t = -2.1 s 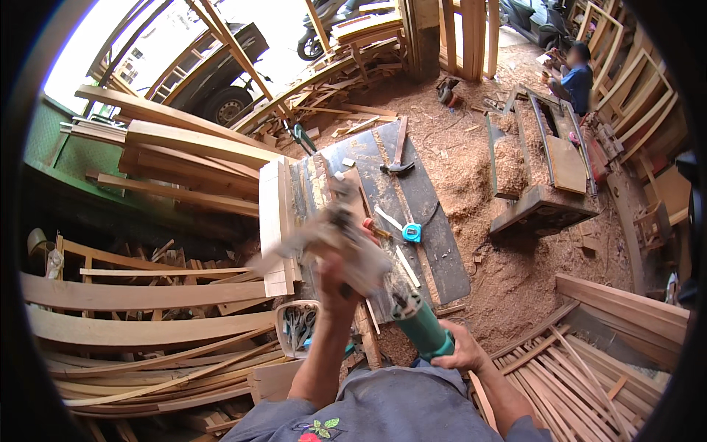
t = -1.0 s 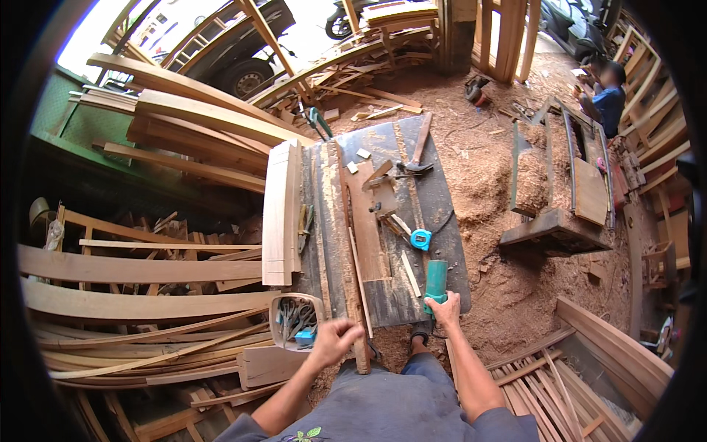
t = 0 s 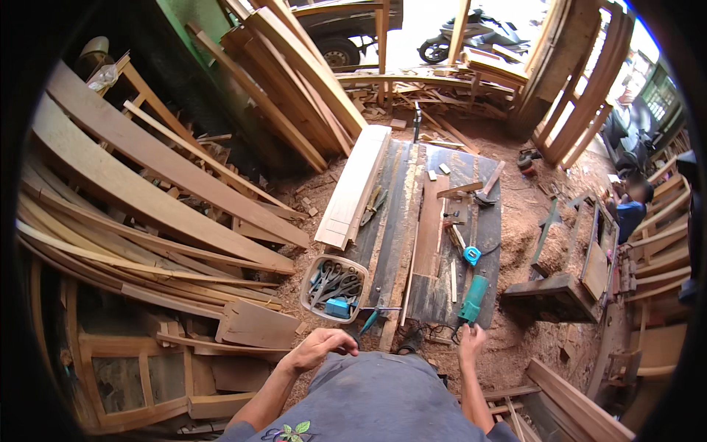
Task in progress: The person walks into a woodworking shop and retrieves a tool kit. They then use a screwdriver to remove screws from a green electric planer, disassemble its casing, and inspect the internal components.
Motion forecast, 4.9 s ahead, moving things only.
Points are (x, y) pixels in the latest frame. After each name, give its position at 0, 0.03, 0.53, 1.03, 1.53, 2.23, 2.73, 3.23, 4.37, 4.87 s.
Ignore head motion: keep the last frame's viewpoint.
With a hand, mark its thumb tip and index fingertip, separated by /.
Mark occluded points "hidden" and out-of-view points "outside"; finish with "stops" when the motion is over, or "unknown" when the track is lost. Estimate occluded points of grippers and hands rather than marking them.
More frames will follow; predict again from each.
left hand: (340, 338)/(352, 347) (358, 342)/(368, 349) (510, 417)/(501, 415) outside outside outside (332, 351)/(341, 355) (332, 353)/(336, 353) (322, 283)/(321, 285) (317, 289)/(315, 286)
right hand: (464, 326)/(475, 325) (461, 317)/(473, 314) (392, 243)/(396, 222) (292, 183)/(298, 152) (184, 170)/(188, 128) (229, 202)/(223, 145) (486, 290)/(489, 299) (459, 294)/(477, 295) (455, 335)/(464, 339) (492, 248)/(526, 200)

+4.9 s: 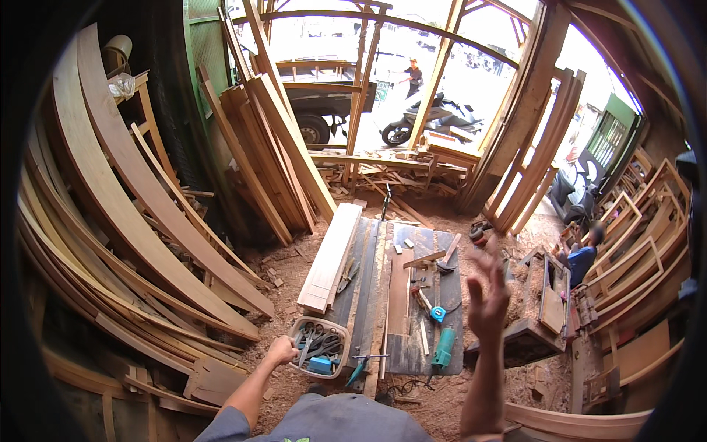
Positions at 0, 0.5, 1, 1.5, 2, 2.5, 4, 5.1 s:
green electric trim router: (443, 348) (443, 348) (443, 348) (443, 348) (443, 348) (443, 348) (441, 351) (426, 353)
small dark wrench: hidden (302, 299) (307, 299) (389, 330) (445, 367) (451, 359) (451, 351) (442, 355)
long steel combination wrench: hidden hidden hidden hidden hidden (300, 330) (421, 336) (413, 334)
left hand: (298, 352)/(294, 349) (307, 318)/(305, 321) (306, 323)/(309, 321) (319, 358)/(312, 355) (317, 344)/(318, 345) (300, 341)/(293, 340) (425, 354)/(421, 355) (424, 366)/(414, 354)
right hand: (470, 285)/(489, 252) (525, 129)/(513, 116) (304, 304)/(300, 310) (387, 327)/(379, 334) (449, 357)/(439, 359) (450, 359)/(453, 367) (457, 354)/(455, 351) (447, 361)/(445, 360)

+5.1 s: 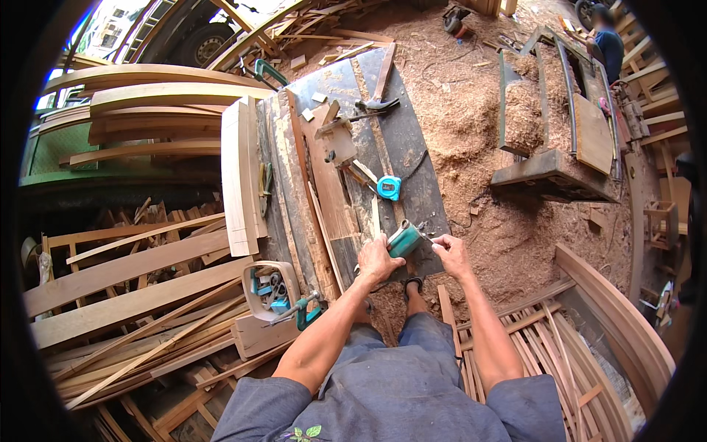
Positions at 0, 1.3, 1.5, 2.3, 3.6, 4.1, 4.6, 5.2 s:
long steel combination wrench: (374, 221) (417, 244) (426, 249) (411, 242) (399, 230) (407, 231) (410, 235) (395, 231)
left hand: (403, 262)/(384, 248) (406, 267)/(405, 260) (416, 258)/(398, 239) (430, 239)/(397, 231) (432, 244)/(400, 231) stops
right hand: (435, 246)/(433, 243) (417, 268)/(415, 258) (454, 261)/(454, 259) (449, 246)/(450, 246) (443, 245)/(439, 239) (449, 255)/(443, 243) (457, 267)/(452, 251) (449, 239)/(449, 235)

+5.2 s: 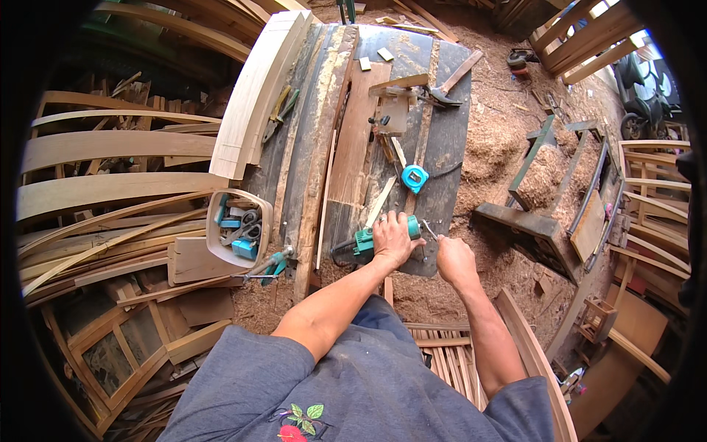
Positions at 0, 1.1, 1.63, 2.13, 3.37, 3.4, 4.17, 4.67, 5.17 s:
green electric trim router: (387, 234) (386, 234) (386, 233) (386, 233) (364, 251) stops
long steel combination wrench: (432, 233) (415, 158) stops
blue plastic bit case: (244, 249) (244, 249) (244, 249) (244, 249) (244, 249) (244, 249) (261, 239) (243, 247) (198, 252)
dark metal router bit: hidden hidden hidden (437, 228) (391, 217) (383, 216) hidden hidden hidden
left hand: (424, 243)/(401, 219) (419, 242)/(402, 219) (421, 240)/(402, 218) (422, 242)/(402, 219) (344, 256)/(351, 251) (336, 266)/(346, 261) (270, 250)/(254, 245) (250, 265)/(236, 236) (197, 277)/(208, 235)
right hand: (442, 250)/(442, 245) (424, 228)/(421, 216) (428, 239)/(426, 228) (432, 227)/(435, 221) (396, 215)/(391, 215) (389, 212)/(383, 210) (360, 206)/(368, 208) (293, 208)/(306, 206) (192, 261)/(192, 231)

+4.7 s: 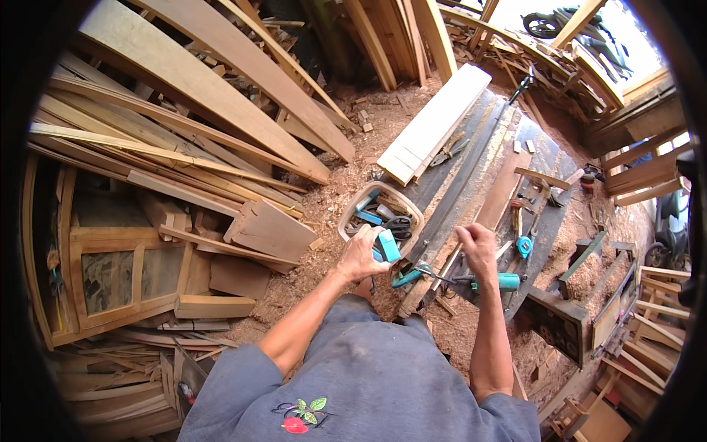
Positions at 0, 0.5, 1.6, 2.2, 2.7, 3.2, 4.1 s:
blue plastic bit case: (387, 245) (422, 234) (444, 266) (439, 261) (393, 254) (397, 262) (427, 273)
blue plastic case lid: hidden (432, 226) (493, 284) (483, 274) hidden hidden (477, 266)
left hand: (388, 263)/(382, 232) (424, 257)/(424, 224) (442, 288)/(452, 269) (445, 285)/(452, 252) (403, 273)/(399, 252) (405, 279)/(405, 262) (427, 290)/(436, 275)
right hand: (455, 233)/(458, 235) (425, 241)/(428, 213) (473, 279)/(478, 272) (464, 272)/(464, 275) (474, 252)/(475, 254) (460, 254)/(459, 251) (477, 263)/(467, 239)

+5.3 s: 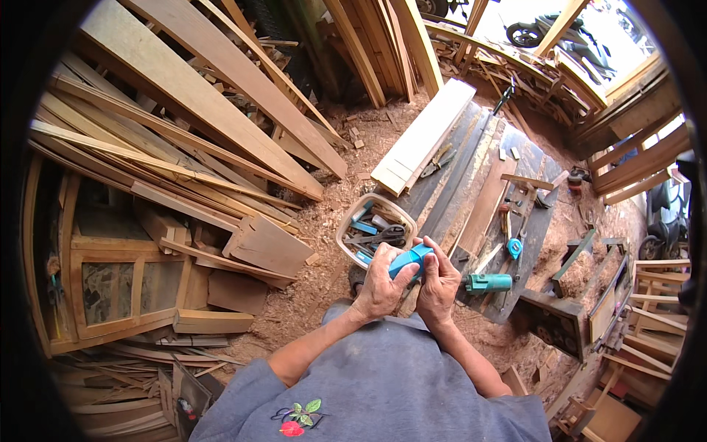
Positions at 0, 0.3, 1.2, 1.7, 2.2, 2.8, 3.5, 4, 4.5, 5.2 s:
blue plastic bit case: (404, 263) (402, 256) (408, 246) (412, 248) (377, 237) (377, 249) stops
blue plastic case lid: (422, 253) (420, 244) (430, 237) (430, 241) (389, 232) (375, 242) hidden hidden hidden hidden
dark metal router bit: hidden hidden hidden hidden hidden hidden (490, 258) (480, 270) (457, 278) (448, 277)
small metal router bit: hidden hidden hidden hidden hidden hidden (399, 251) (440, 269) (443, 273) (439, 275)
left hand: (417, 264)/(410, 256) (412, 259)/(411, 255) (420, 245)/(417, 239) (435, 261)/(420, 236) (386, 230)/(386, 239) (347, 254)/(348, 248) (398, 254)/(405, 243) (437, 268)/(444, 259) (438, 273)/(444, 266) (434, 273)/(444, 265)
right hand: (429, 253)/(425, 236) (429, 248)/(424, 229) (434, 247)/(439, 225) (433, 252)/(433, 229) (469, 238)/(469, 222) (464, 253)/(470, 255) (486, 260)/(490, 249) (476, 272)/(480, 260) (452, 282)/(460, 273) (454, 279)/(451, 284)

